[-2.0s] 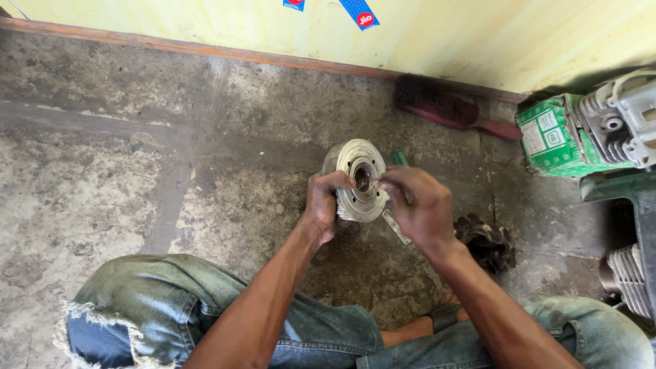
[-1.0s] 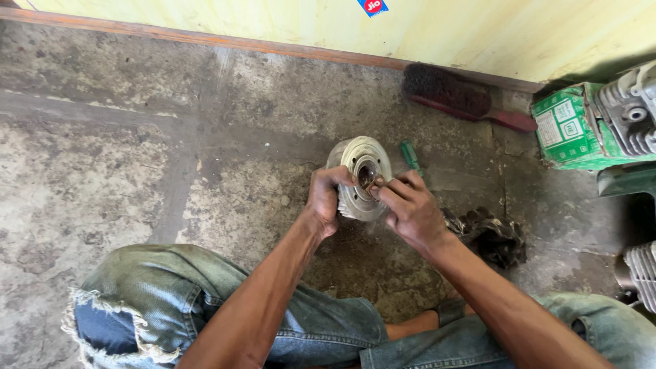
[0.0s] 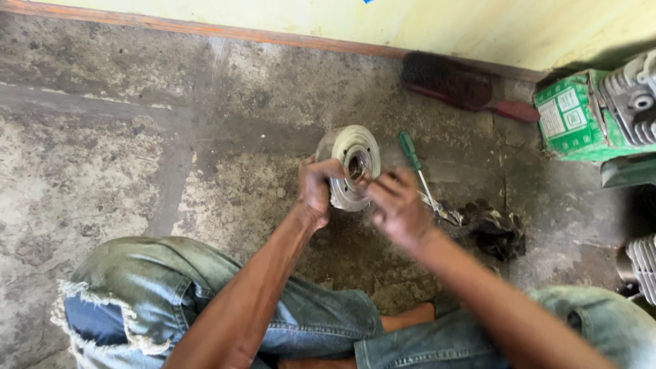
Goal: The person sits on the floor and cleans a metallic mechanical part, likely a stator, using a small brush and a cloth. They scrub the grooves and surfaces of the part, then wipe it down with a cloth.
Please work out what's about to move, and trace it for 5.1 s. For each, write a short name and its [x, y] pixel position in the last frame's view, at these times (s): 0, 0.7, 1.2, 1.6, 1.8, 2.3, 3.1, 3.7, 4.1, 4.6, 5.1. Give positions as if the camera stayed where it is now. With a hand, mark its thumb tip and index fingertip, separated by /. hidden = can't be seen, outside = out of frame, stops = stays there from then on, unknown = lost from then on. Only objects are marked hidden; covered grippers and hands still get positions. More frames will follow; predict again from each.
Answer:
small red sandpaper piece: hidden [365, 189] [369, 187] [366, 194] [369, 193] [368, 192] [368, 194] [367, 197] [367, 200] [367, 202] [376, 197]
left hand: [338, 177]/[348, 165] [345, 179]/[353, 159] [346, 181]/[356, 152] [343, 182]/[353, 156] [344, 182]/[354, 152] [344, 182]/[353, 151] [345, 178]/[351, 153] [346, 181]/[353, 153] [343, 179]/[353, 155] [345, 184]/[350, 153] [346, 189]/[355, 151]
right hand: [368, 201]/[361, 187] [369, 178]/[365, 193] [369, 180]/[368, 191] [366, 181]/[364, 201] [370, 177]/[368, 197] [364, 176]/[364, 188] [365, 181]/[366, 198] [365, 182]/[367, 196] [365, 188]/[368, 205] [363, 189]/[366, 204] [365, 182]/[367, 194]

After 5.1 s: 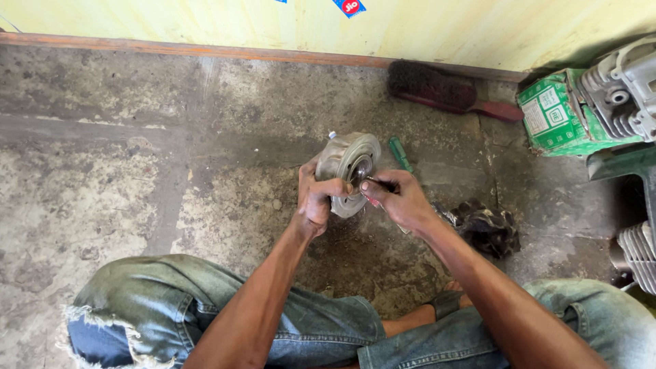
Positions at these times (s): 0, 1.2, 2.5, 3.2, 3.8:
round finned metal part: [348, 172] [349, 174] [346, 150] [350, 171] [352, 171]
small red sandpaper piece: [372, 199] hidden [387, 163] hidden hidden
left hand: [342, 193]/[349, 155] [342, 187]/[348, 157] [332, 161]/[343, 158] [335, 179]/[338, 174] [335, 172]/[346, 170]
right hand: [360, 185]/[364, 197] [367, 189]/[373, 200] [390, 158]/[390, 169] [357, 186]/[361, 184] [364, 182]/[369, 176]

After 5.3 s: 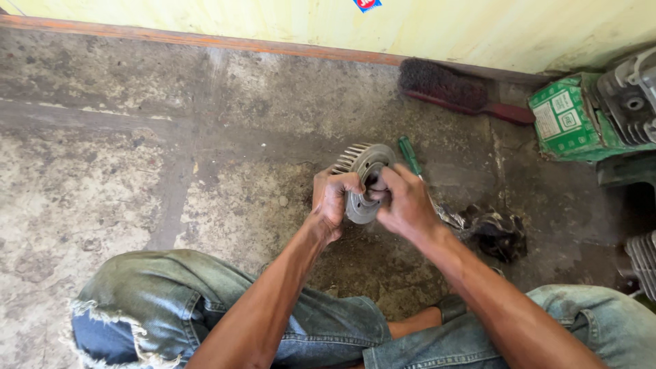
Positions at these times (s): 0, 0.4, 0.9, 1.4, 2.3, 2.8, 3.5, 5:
round finned metal part: [364, 179] [364, 178] [363, 176] [357, 172] [359, 176] [351, 172] [360, 178] [354, 178]
left hand: [356, 190]/[361, 179] [356, 190]/[360, 176] [348, 185]/[354, 172] [347, 179]/[352, 174] [346, 181]/[353, 174] [350, 186]/[345, 168] [351, 183]/[351, 177] [338, 175]/[356, 172]
right hand: [383, 199]/[381, 188] [382, 189]/[379, 186] [389, 170]/[395, 173] [375, 197]/[365, 184] [382, 204]/[368, 191] [367, 207]/[363, 201] [383, 209]/[371, 193] [384, 196]/[365, 183]

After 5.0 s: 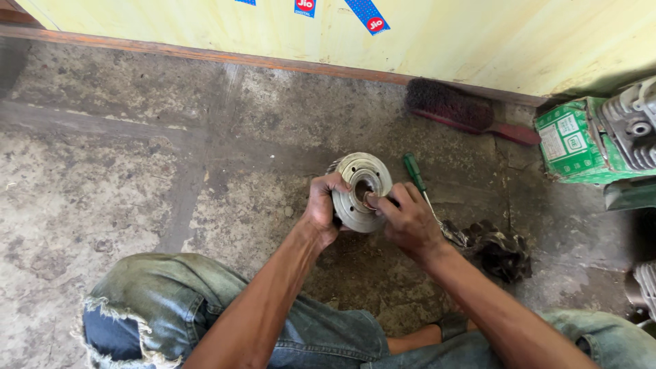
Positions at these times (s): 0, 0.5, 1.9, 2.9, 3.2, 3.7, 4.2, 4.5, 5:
round finned metal part: [361, 191] [367, 187] [363, 195] [360, 182] [359, 180] [361, 182] [363, 185] [372, 184] [373, 187]
small red sandpaper piece: [367, 200] [373, 201] [409, 191] hidden hidden hidden hidden hidden hidden
left hand: [345, 187]/[363, 185] [352, 191]/[359, 189] [359, 178]/[367, 190] [364, 175]/[331, 161] [362, 169]/[335, 156] [365, 173]/[338, 152] [368, 178]/[352, 157] [377, 184]/[359, 155] [378, 183]/[359, 158]
right hand: [390, 209]/[371, 196] [381, 224]/[372, 205] [424, 193]/[417, 182] [372, 211]/[366, 198] [375, 212]/[366, 204] [378, 216]/[366, 204] [389, 221]/[379, 211] [370, 220]/[367, 213] [373, 216]/[369, 208]

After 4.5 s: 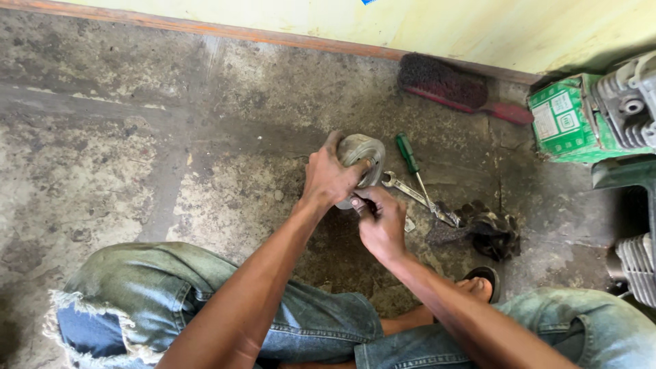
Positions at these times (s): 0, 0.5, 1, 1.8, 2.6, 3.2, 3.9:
round finned metal part: [360, 167] [361, 171] [356, 184] [361, 186] [362, 188] [364, 195] [368, 190]
small red sandpaper piece: hidden hidden [361, 186] [366, 188] [365, 194] [367, 199] [372, 196]
left hand: [364, 167]/[345, 137] [366, 165]/[346, 141] [362, 164]/[342, 150] [363, 162]/[341, 156] [366, 168]/[348, 159] [369, 171]/[345, 163] [372, 171]/[349, 166]
right hand: [358, 205]/[355, 197] [361, 200]/[357, 191] [375, 209]/[359, 197] [391, 209]/[375, 193] [367, 184]/[363, 198] [376, 192]/[366, 202] [379, 185]/[369, 188]

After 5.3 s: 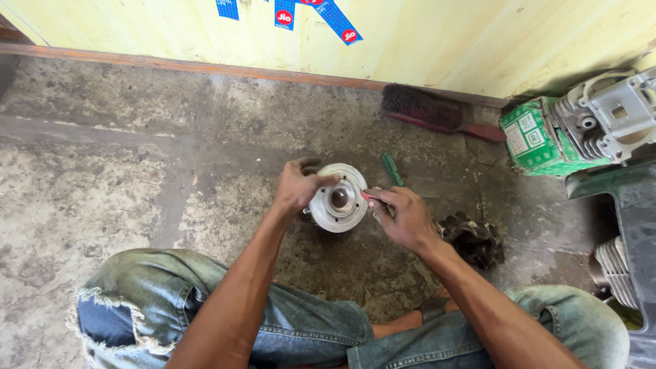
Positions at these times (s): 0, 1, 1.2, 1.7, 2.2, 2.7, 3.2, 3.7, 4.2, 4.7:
small red sandpaper piece: [366, 196] [343, 212] [340, 211] [340, 212] [344, 211] [340, 211] [378, 212] [413, 212] [408, 214] [402, 216]
dark dirty cloth: [472, 241] [472, 241] [472, 241] [472, 241] [472, 241] [472, 241] [472, 241] [472, 241] [379, 197] [342, 228]
left hand: [336, 179]/[319, 159] [343, 174]/[345, 161] [346, 181]/[350, 166] [350, 181]/[352, 169] [349, 179]/[353, 167] [347, 181]/[351, 169] [349, 182]/[352, 170] [346, 182]/[348, 166] [344, 164]/[339, 164] [348, 166]/[341, 163]
right hand: [372, 206]/[368, 192] [348, 223]/[337, 212] [348, 218]/[341, 206] [342, 226]/[338, 212] [344, 216]/[339, 207] [342, 214]/[337, 210] [354, 230]/[345, 214] [434, 226]/[434, 201] [380, 200]/[384, 185] [342, 213]/[342, 212]

